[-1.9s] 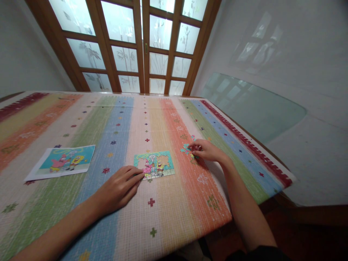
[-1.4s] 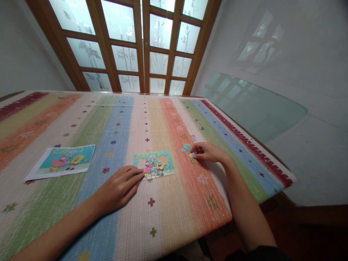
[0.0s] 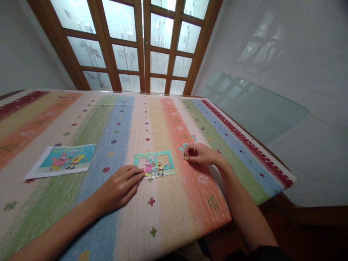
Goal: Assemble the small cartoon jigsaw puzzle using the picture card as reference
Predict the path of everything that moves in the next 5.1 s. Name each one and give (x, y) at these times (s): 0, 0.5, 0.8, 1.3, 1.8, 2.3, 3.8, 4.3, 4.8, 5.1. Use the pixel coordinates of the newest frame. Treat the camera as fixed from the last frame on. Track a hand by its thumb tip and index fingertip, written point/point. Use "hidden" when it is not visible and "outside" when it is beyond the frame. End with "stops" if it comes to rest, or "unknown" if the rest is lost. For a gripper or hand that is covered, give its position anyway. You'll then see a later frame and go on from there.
turquoise and yellow jigsaw piece: (185, 157) (163, 162) stops
right hand: (187, 159)/(188, 158) (164, 164)/(163, 165) (165, 162)/(164, 163) (166, 163)/(163, 164) (166, 163)/(164, 164) (166, 163)/(163, 164) (167, 165)/(162, 170) (173, 162)/(162, 165) (172, 167)/(164, 171) (171, 167)/(163, 169)

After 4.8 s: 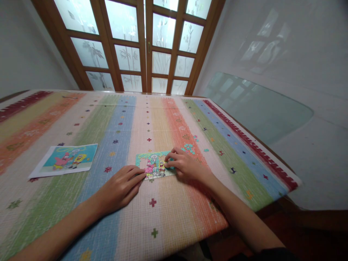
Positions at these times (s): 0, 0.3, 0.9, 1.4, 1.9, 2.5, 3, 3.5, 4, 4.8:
turquoise jigsaw piece: hidden hidden hidden (191, 147) (188, 148) (187, 148) (187, 148) (177, 153) (162, 164) (158, 168)
right hand: (174, 167)/(165, 171) (172, 168)/(165, 169) (174, 158)/(167, 159) (194, 149)/(193, 151) (190, 150)/(188, 151) (190, 151)/(187, 151) (191, 151)/(189, 151) (179, 151)/(178, 151) (165, 164)/(159, 165) (161, 167)/(155, 168)

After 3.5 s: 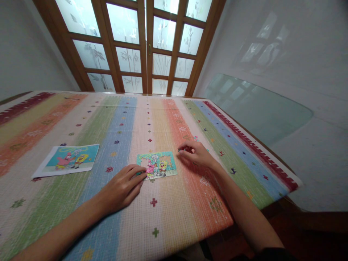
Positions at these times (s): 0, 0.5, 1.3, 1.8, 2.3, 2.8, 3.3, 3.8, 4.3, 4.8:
turquoise jigsaw piece: (178, 154) (163, 164) (159, 168) (155, 168) (150, 173) (143, 174) (142, 175) (142, 171) (142, 171) hidden
left hand: (140, 182)/(151, 177) (141, 182)/(150, 178) (141, 184)/(147, 181) (140, 186)/(145, 185) unknown
right hand: (180, 152)/(179, 152) (166, 164)/(160, 165) (162, 167)/(156, 168) (163, 169)/(153, 172) (157, 177)/(149, 179) (148, 185)/(144, 182) (144, 190)/(143, 180) (153, 170)/(147, 169) (193, 139)/(188, 140) (207, 138)/(203, 139)

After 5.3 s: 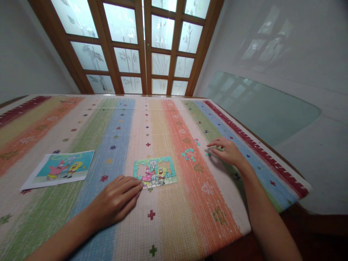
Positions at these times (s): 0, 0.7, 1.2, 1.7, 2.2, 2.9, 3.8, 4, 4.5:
turquoise jigsaw piece: (208, 152) (193, 158) (168, 171) stops
right hand: (211, 149)/(206, 149) (197, 156)/(196, 156) (169, 171)/(167, 172) (170, 171)/(167, 169) (169, 170)/(166, 171) (164, 184)/(162, 177) (173, 169)/(168, 159) (170, 174)/(165, 163) (158, 195)/(152, 174)

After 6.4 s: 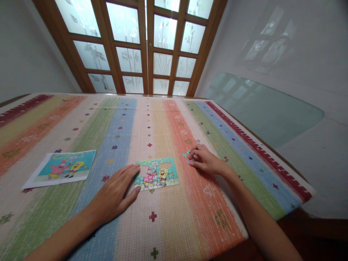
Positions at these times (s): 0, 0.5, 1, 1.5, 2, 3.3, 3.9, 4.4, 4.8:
turquoise and pink jigsaw piece: (198, 141) (198, 141) (198, 141) (199, 143) (199, 147) (199, 153) (162, 170) (161, 171) (155, 171)
right hand: (189, 162)/(190, 161) (189, 163)/(189, 162) (198, 146)/(195, 139) (200, 146)/(196, 140) (199, 149)/(197, 148) (199, 154)/(202, 155) (165, 174)/(160, 172) (165, 180)/(160, 179) (156, 191)/(152, 177)

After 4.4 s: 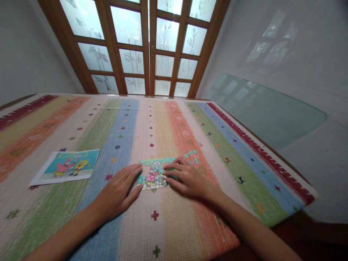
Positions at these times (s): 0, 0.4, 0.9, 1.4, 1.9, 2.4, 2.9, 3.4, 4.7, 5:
turquoise and pink jigsaw piece: (163, 171) (157, 170) (149, 169) stops
turquoise jigsaw piece: (192, 163) (192, 163) (192, 163) (192, 163) (192, 163) (191, 163) (191, 163) (174, 172) (165, 175) (159, 175)
right hand: (167, 180)/(162, 179) (158, 191)/(154, 176) (149, 191)/(149, 174) (148, 191)/(148, 175) (149, 191)/(145, 173) (183, 162)/(180, 161) (193, 165)/(190, 164) (177, 171)/(176, 173) (167, 182)/(163, 183) (161, 187)/(157, 183)

